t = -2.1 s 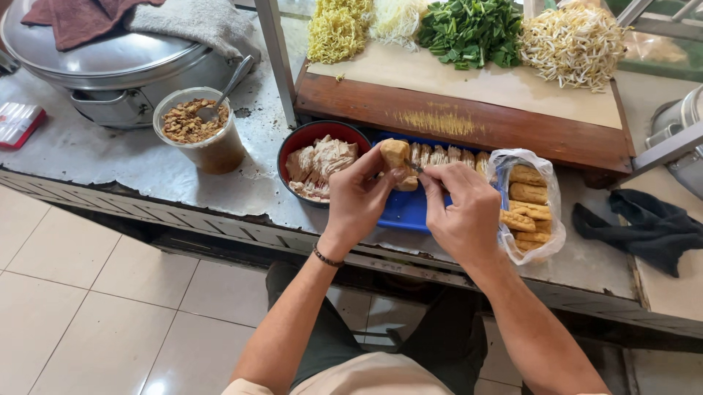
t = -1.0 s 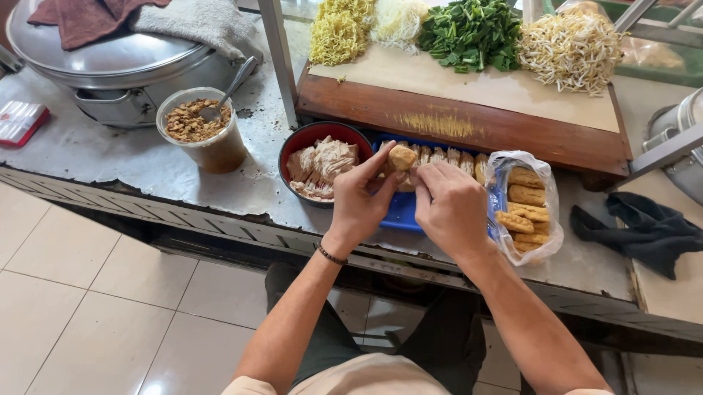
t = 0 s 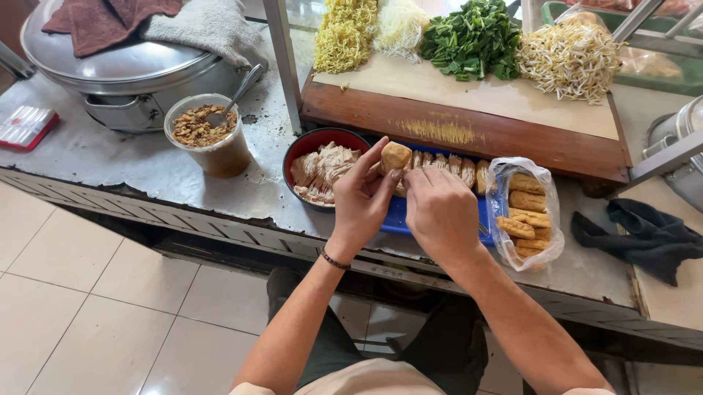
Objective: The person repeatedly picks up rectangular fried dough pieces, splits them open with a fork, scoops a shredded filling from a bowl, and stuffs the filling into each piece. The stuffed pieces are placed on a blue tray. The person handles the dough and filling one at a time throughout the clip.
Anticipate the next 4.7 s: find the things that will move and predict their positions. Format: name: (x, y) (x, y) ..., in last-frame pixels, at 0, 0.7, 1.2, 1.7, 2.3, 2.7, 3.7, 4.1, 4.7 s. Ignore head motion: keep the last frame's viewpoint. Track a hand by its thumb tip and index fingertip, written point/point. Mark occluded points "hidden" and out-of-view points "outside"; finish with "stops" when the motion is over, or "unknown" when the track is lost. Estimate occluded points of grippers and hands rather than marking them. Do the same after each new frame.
metal fork: (403, 178) (387, 176) (377, 145) (343, 161) (334, 184) (346, 170) (387, 169) (359, 197) (377, 209)
rectangular fried dough piece: (395, 157) (366, 162) (290, 163) (278, 173) (277, 179) (280, 177) (335, 170) (340, 161) (341, 163)
left hand: (396, 172)/(384, 137) (362, 173)/(349, 136) (292, 166)/(268, 138) (275, 165)/(260, 157) (269, 168)/(258, 162) (270, 169)/(260, 161) (327, 165)/(321, 154) (332, 157)/(330, 149) (333, 155)/(330, 147)
right hand: (410, 182)/(407, 179) (394, 181)/(393, 178) (378, 139)/(393, 136) (346, 159)/(358, 161) (322, 184)/(330, 188) (349, 165)/(362, 167) (398, 169)/(415, 175) (366, 212)/(372, 223) (394, 228)/(397, 237)

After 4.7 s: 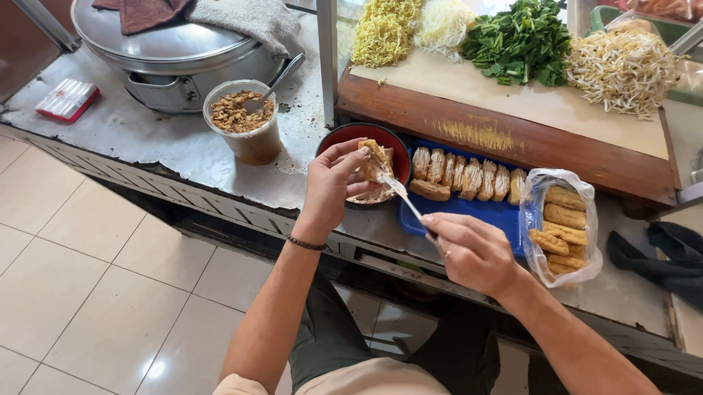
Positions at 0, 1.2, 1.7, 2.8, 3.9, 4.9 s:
metal fork: (414, 211) (393, 177) (348, 195) (419, 166) (423, 131) (448, 178)
rectangular fried dough piece: (375, 159) (326, 144) (311, 149) (325, 158) (370, 175) (352, 151)
left hand: (369, 151)/(365, 142) (312, 140)/(310, 134) (297, 148)/(296, 141) (316, 155)/(310, 140) (362, 172)/(363, 157) (343, 157)/(347, 141)
right hand: (430, 232)/(433, 242) (409, 181)/(423, 188) (350, 202)/(358, 209) (430, 175)/(453, 190) (435, 122)/(455, 116) (482, 190)/(513, 195)

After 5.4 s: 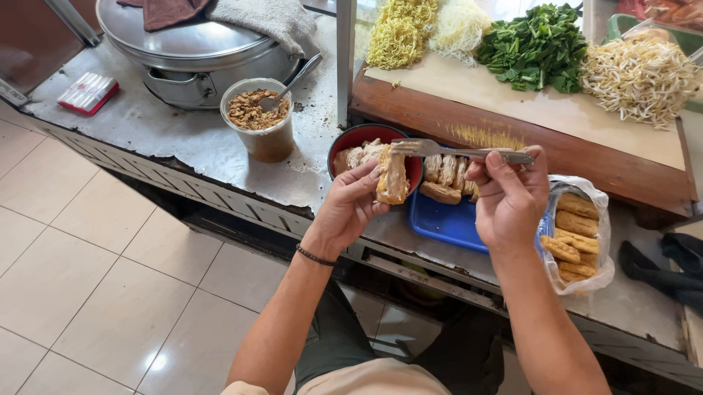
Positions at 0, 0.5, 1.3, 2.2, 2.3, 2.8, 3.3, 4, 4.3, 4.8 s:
metal fork: (461, 153) (458, 182) (549, 224) (498, 223) (493, 224) (482, 220) (542, 237) (700, 315) outside (675, 263)
rectangular fried dough piece: (393, 173) (393, 165) (464, 204) (444, 205) stops
left hand: (376, 176)/(387, 162) (383, 168)/(381, 147) (457, 211)/(457, 197) (431, 211)/(433, 190) (421, 212)/(421, 196) (425, 202)/(427, 205) (424, 206)/(426, 202) (575, 203)/(575, 212) (582, 203)/(577, 213) (565, 224)/(551, 220)
right hand: (497, 156)/(515, 159) (493, 190)/(501, 196) (566, 228)/(581, 240) (508, 222)/(519, 234) (499, 223)/(510, 235) (484, 223)/(489, 234) (556, 240)/(572, 251) outside outside outside

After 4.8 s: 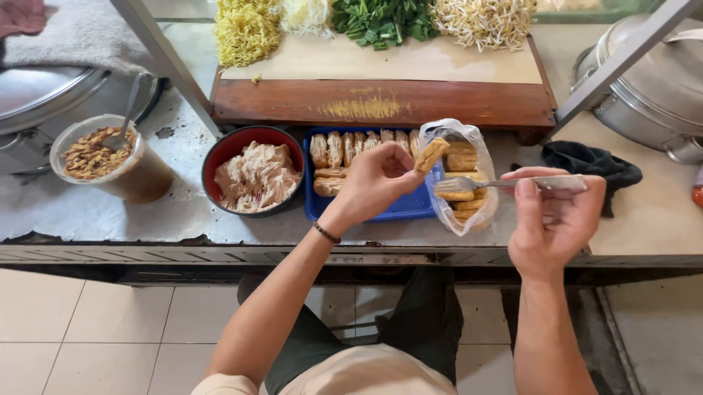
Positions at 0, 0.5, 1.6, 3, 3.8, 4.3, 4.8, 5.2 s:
metal fork: (505, 183) (358, 166) (340, 172) (341, 182) (333, 184) (325, 181) (316, 178) (309, 176)
rectangular fried dough piece: (432, 155) (342, 167) (330, 172) (330, 167) (326, 162) (321, 154) (289, 161) (282, 163)
left hand: (423, 174)/(411, 175) (350, 173)/(344, 154) (334, 171)/(331, 151) (325, 181)/(323, 156) (320, 171)/(316, 153) (314, 164)/(314, 147) (308, 171)/(285, 145) (292, 172)/(283, 152)
right hand: (528, 180)/(554, 191) (365, 169)/(365, 169) (345, 175)/(341, 177) (345, 181)/(351, 187) (335, 185)/(337, 186) (335, 178)/(339, 178) (328, 173)/(327, 171) (335, 175)/(330, 177)

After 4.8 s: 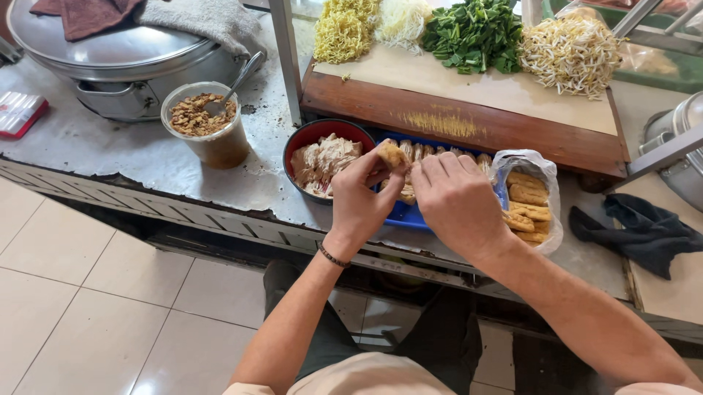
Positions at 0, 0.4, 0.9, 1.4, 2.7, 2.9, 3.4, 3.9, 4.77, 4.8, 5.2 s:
metal fork: (409, 176) (403, 172) (404, 175) (404, 170) (316, 161) (323, 160) (353, 148) (387, 129) (390, 137) (392, 136) (390, 151)
rectangular fried dough piece: (391, 155) (382, 156) (385, 155) (387, 166) (277, 161) (277, 162) (280, 159) (309, 152) (334, 155) (335, 155) (343, 159)
left hand: (404, 167)/(389, 139) (386, 166)/(382, 146) (393, 165)/(385, 146) (385, 173)/(386, 156) (279, 161)/(272, 151) (281, 161)/(272, 151) (280, 158)/(272, 150) (310, 153)/(304, 144) (331, 157)/(326, 149) (332, 157)/(327, 150) (335, 155)/(332, 155)
right hand: (423, 173)/(421, 172) (429, 176)/(423, 178) (427, 179)/(422, 185) (420, 174)/(422, 175) (313, 166)/(318, 164) (327, 160)/(338, 154) (362, 136)/(376, 133) (404, 125)/(412, 128) (407, 134)/(418, 138) (410, 133)/(422, 137) (395, 153)/(416, 161)

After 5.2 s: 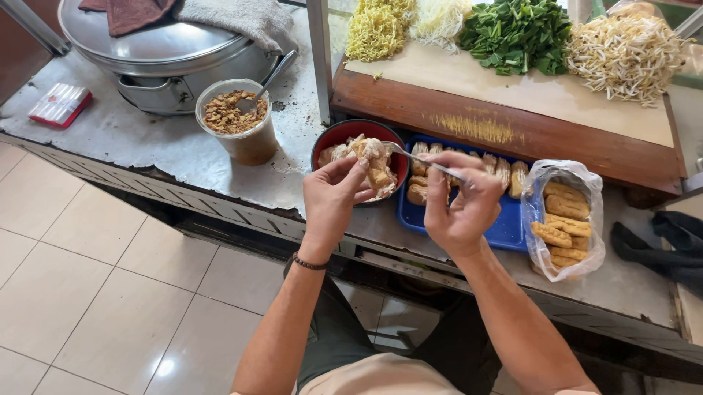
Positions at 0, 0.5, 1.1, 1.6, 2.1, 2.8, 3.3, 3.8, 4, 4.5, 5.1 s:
metal fork: (426, 162) (404, 206) (472, 194) (452, 167) (498, 165) (440, 230) (498, 197) (480, 167) (498, 147) (447, 209) (495, 219)
rectangular fried dough piece: (373, 165) (378, 163) (378, 154) (389, 161) (390, 163) (401, 165) (404, 167) (417, 187) (417, 186) (418, 169) (417, 159)
left hand: (366, 161)/(362, 159) (371, 159)/(368, 161) (378, 166)/(374, 149) (395, 173)/(378, 153) (386, 169)/(380, 153) (389, 169)/(393, 159) (392, 171)/(400, 161) (410, 182)/(423, 173) (409, 183)/(422, 174) (410, 171)/(415, 162) (413, 169)/(403, 158)
right hand: (431, 165)/(453, 175) (414, 237)/(412, 234) (501, 207)/(534, 216) (477, 168)/(492, 174) (532, 161)/(571, 165) (448, 260)/(462, 270) (534, 208)/(552, 202) (512, 159)/(522, 163) (532, 142)/(549, 146) (440, 230)/(452, 243) (520, 252)/(539, 266)

